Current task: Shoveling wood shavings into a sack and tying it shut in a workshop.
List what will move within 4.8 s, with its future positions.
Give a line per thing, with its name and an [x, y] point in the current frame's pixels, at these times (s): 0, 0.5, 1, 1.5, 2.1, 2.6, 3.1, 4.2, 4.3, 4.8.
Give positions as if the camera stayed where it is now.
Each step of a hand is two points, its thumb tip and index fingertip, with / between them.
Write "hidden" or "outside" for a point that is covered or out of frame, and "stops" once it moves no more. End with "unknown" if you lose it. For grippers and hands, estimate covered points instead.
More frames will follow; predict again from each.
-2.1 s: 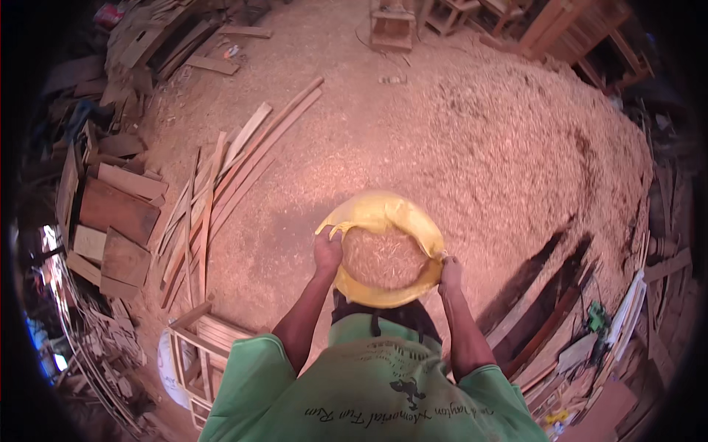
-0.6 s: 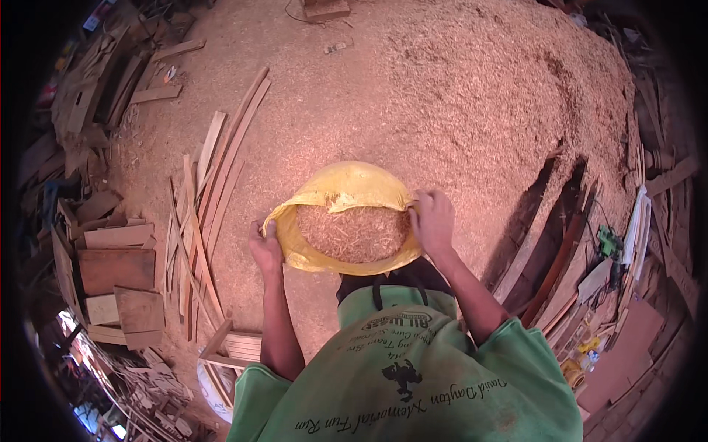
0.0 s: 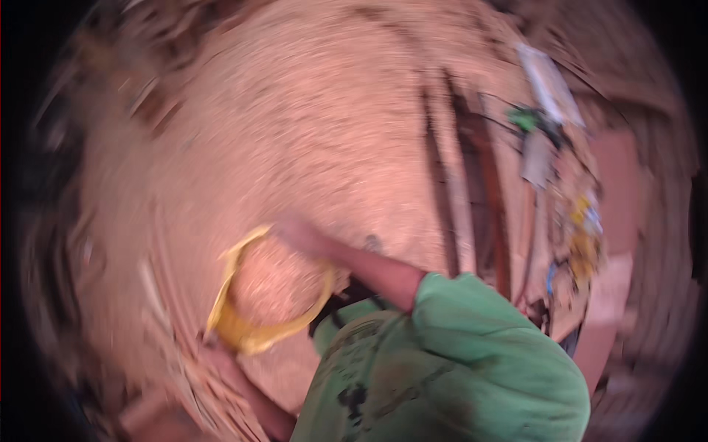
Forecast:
yellow woven sack: [273, 287] [246, 281] [242, 283] [248, 278] stops
metal shovel with red D-handle: [540, 210] [540, 210] [540, 210] [543, 204] [531, 205] [456, 221] [391, 194] [463, 158] [463, 167] [420, 193]
left hand: [213, 329]/[203, 332] [243, 286]/[210, 285] [382, 242]/[359, 225] [496, 208]/[490, 197] [545, 206]/[536, 209] [443, 223]/[442, 227] [380, 202]/[377, 205] [450, 135]/[449, 139] [452, 144]/[451, 149] [407, 183]/[412, 187]
right hand: [279, 233]/[279, 230] [510, 249]/[519, 250] [525, 259]/[535, 255] [531, 266]/[530, 266] [500, 272]/[504, 275] [488, 338]/[487, 349] [447, 308]/[433, 314] [562, 245]/[556, 257] [575, 243]/[568, 254] [572, 173]/[569, 187]

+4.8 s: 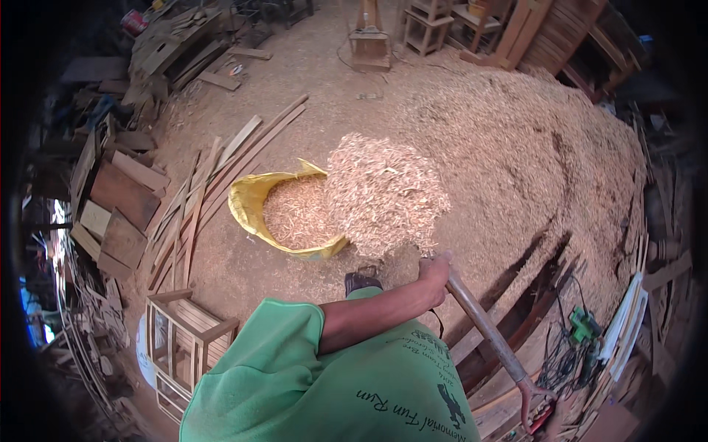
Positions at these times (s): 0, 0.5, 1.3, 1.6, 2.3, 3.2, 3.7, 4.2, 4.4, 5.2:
metal shovel with red D-handle: [451, 282] [403, 230] [409, 257] [418, 289] [441, 277] [479, 289] [465, 303] [425, 254] [412, 233] [404, 237]
left hand: [448, 253]/[449, 261] [377, 206]/[386, 212] [446, 245]/[444, 253] [452, 289]/[448, 293] [462, 270]/[459, 271] [506, 274]/[503, 274] [471, 283]/[467, 284] [399, 232]/[401, 237] [388, 211]/[391, 216] [404, 218]/[401, 223]
right hand: [568, 395]/[553, 404] [616, 273]/[607, 282] [514, 402]/[506, 397] [407, 426]/[394, 423] [414, 369]/[403, 364] [483, 426]/[468, 423] [546, 425]/[528, 431] [595, 312]/[583, 327] [616, 285]/[604, 299] [545, 424]/[540, 412]

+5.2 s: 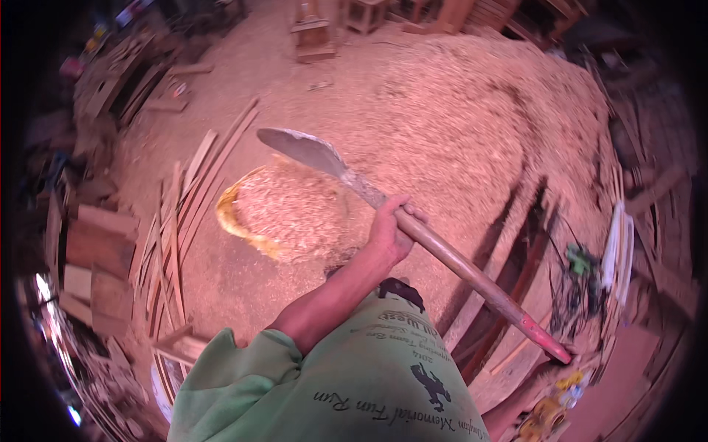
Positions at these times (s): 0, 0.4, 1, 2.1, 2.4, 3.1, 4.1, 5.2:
yellow woven sack: [282, 212] [282, 212] [282, 212] [282, 207] [287, 211] [287, 217] [295, 233] [318, 235]
metal shovel with red D-handle: [396, 214] [459, 270] [474, 267] stops
left hand: [404, 195]/[402, 201] [485, 256]/[483, 259] [440, 246]/[433, 239] [274, 226]/[288, 235] [277, 241]/[282, 245] [237, 211]/[215, 204] [221, 223]/[223, 222] [233, 205]/[235, 206]
right hand: [579, 352]/[570, 344] [570, 399]/[572, 390] [551, 282]/[552, 287] [396, 257]/[397, 250] [329, 211]/[339, 211] [331, 197]/[339, 185] [364, 207]/[365, 210] [394, 227]/[394, 232]

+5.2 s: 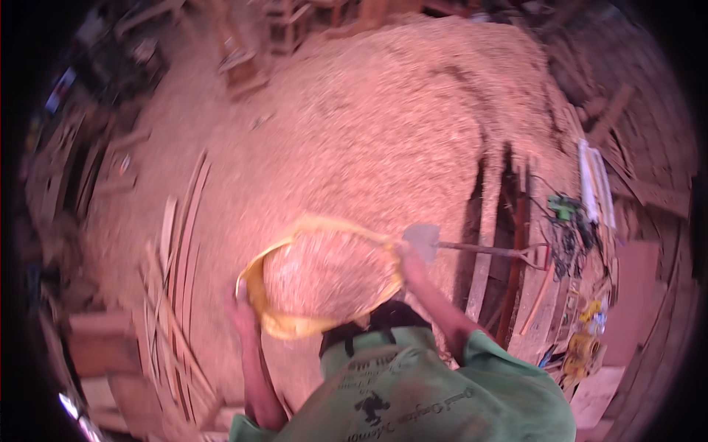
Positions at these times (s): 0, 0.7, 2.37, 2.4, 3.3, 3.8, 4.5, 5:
yellow woven sack: [324, 276] [351, 285] [333, 282] [332, 284] [334, 278] [341, 274] [336, 275] [332, 270]
left hand: [237, 283]/[238, 282] [285, 299]/[288, 297] [272, 283]/[274, 283] [268, 283]/[270, 282] [233, 283]/[237, 285] [270, 284]/[274, 283] [302, 295]/[293, 291] [318, 313]/[317, 301]
right hand: [397, 247]/[398, 250] [447, 246]/[440, 242] [395, 247]/[388, 251] [396, 243]/[389, 246] [435, 232]/[427, 230] [411, 246]/[406, 245] [339, 291]/[331, 258] [334, 287]/[334, 272]

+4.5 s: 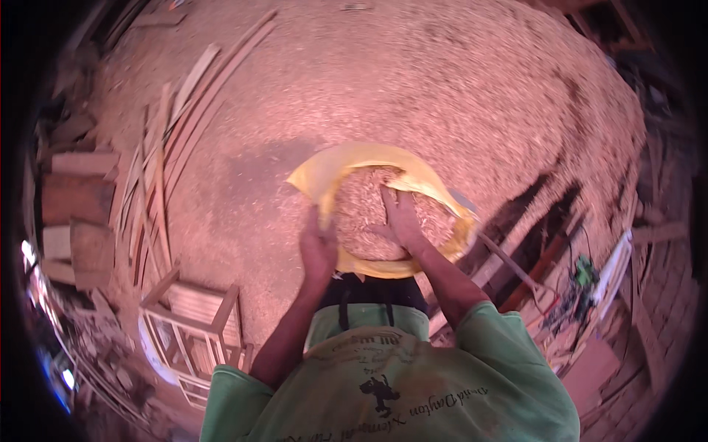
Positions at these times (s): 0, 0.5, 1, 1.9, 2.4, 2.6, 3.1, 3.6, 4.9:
yellow woven sack: [382, 210] [384, 207] [374, 215] [363, 210] [325, 195] [328, 195] [316, 187] [310, 181] [298, 182]
metal shovel with red D-handle: [496, 250] [496, 250] [496, 250] [496, 250] [496, 250] [496, 250] [496, 250] [496, 250] [515, 269]
left hand: [335, 217]/[325, 207] [342, 246]/[348, 233] [424, 248]/[430, 236] [343, 231]/[334, 207] [238, 217]/[239, 209] [239, 211]/[230, 207] [219, 214]/[219, 215] [219, 218]/[212, 221] [487, 269]/[481, 259]
right hand: [369, 227]/[381, 186] [358, 214]/[366, 197] [471, 212]/[487, 200] [470, 230]/[465, 226] [457, 198]/[449, 191] [452, 184]/[452, 180] [433, 174]/[427, 172] [495, 232]/[494, 225] [546, 295]/[543, 291]

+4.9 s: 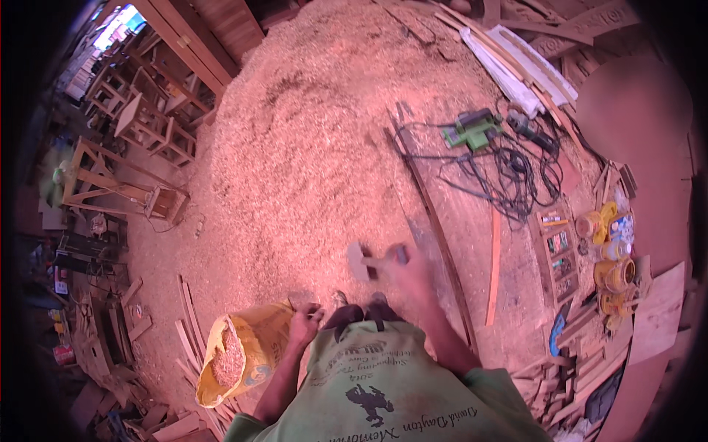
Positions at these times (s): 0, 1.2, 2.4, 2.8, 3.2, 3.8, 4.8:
metal shovel with red D-handle: [378, 262] [351, 224] [369, 245] [311, 254] [277, 269] [242, 281] [363, 215]
left hand: [322, 311]/[319, 307] [345, 182]/[344, 188] [343, 257]/[348, 259] [261, 297]/[269, 299] [227, 309]/[235, 305] [191, 324]/[195, 321] [337, 190]/[341, 192]
right hand: [391, 258]/[397, 253] [390, 274]/[391, 276] [534, 260]/[530, 266] [423, 155]/[423, 163] [269, 128]/[286, 123] [162, 184]/[177, 149] [544, 265]/[548, 256]

